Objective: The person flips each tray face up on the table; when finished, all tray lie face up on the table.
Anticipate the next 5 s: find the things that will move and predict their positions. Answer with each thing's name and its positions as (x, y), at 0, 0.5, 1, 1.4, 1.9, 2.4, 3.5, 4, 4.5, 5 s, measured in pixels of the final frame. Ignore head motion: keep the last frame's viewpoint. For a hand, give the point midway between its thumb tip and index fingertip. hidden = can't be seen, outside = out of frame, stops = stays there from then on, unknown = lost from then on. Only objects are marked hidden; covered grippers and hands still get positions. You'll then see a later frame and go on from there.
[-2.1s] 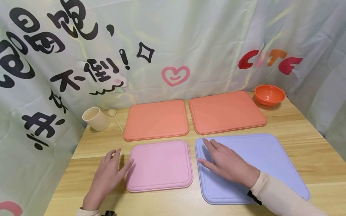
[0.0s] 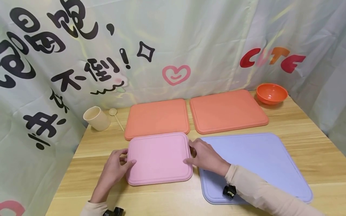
small pink tray: (159, 158) (159, 154) (158, 151) (158, 148) (156, 150) (158, 159) (161, 163) stops
left hand: (133, 156) (130, 152) (128, 151) (126, 151) (124, 158) (124, 164) (130, 172) (133, 169) (155, 160) (186, 156)
right hand: (189, 154) (190, 147) (191, 143) (192, 143) (195, 148) (198, 156) (197, 165) (198, 168) (221, 153) (258, 144)

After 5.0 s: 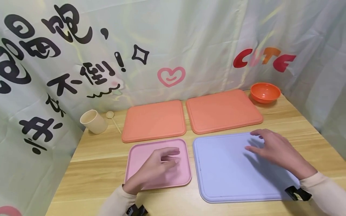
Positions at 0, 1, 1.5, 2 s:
large blue tray: (246, 167) (246, 166) (246, 165) (243, 157)
left hand: (182, 156) (201, 152) (201, 153) (198, 143)
right hand: (252, 143) (276, 140) (280, 136) (281, 127)

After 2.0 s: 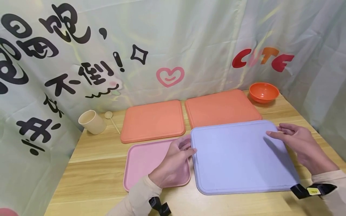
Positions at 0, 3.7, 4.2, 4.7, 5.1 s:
large blue tray: (242, 157) (241, 165) stops
left hand: (197, 143) (200, 196) (201, 172) (192, 123) (197, 119)
right hand: (280, 127) (294, 168) (291, 150) (262, 117) (250, 112)

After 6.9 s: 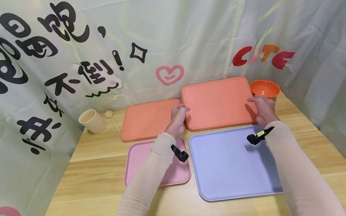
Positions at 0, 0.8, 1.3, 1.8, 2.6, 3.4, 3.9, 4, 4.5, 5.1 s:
larger orange tray: (219, 104) (219, 96) (221, 93) (223, 94) (225, 100) (224, 107) stops
left hand: (191, 106) (187, 100) (186, 97) (185, 99) (186, 105) (191, 114) (194, 115) (194, 116) (191, 112) (153, 111)
right hand: (253, 94) (255, 86) (260, 81) (270, 80) (271, 88) unknown

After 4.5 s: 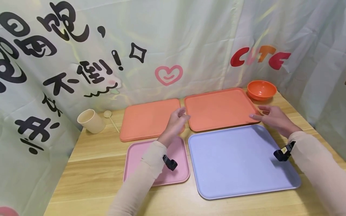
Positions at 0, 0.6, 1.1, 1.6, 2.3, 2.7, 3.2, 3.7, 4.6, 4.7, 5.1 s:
smaller orange tray: (152, 120) (152, 120) (152, 120) (152, 120) (153, 119) (153, 119) (149, 113) (149, 106) (145, 103) (144, 104) (148, 111)
left hand: (190, 111) (153, 110) (130, 119) (130, 124) (130, 124) (128, 123) (124, 116) (122, 110) (110, 107) (110, 108) (112, 114)
right hand: (260, 110) (230, 108) (196, 109) (182, 112) (177, 109) (176, 108) (177, 101) (178, 95) (176, 92) (176, 93) (182, 101)

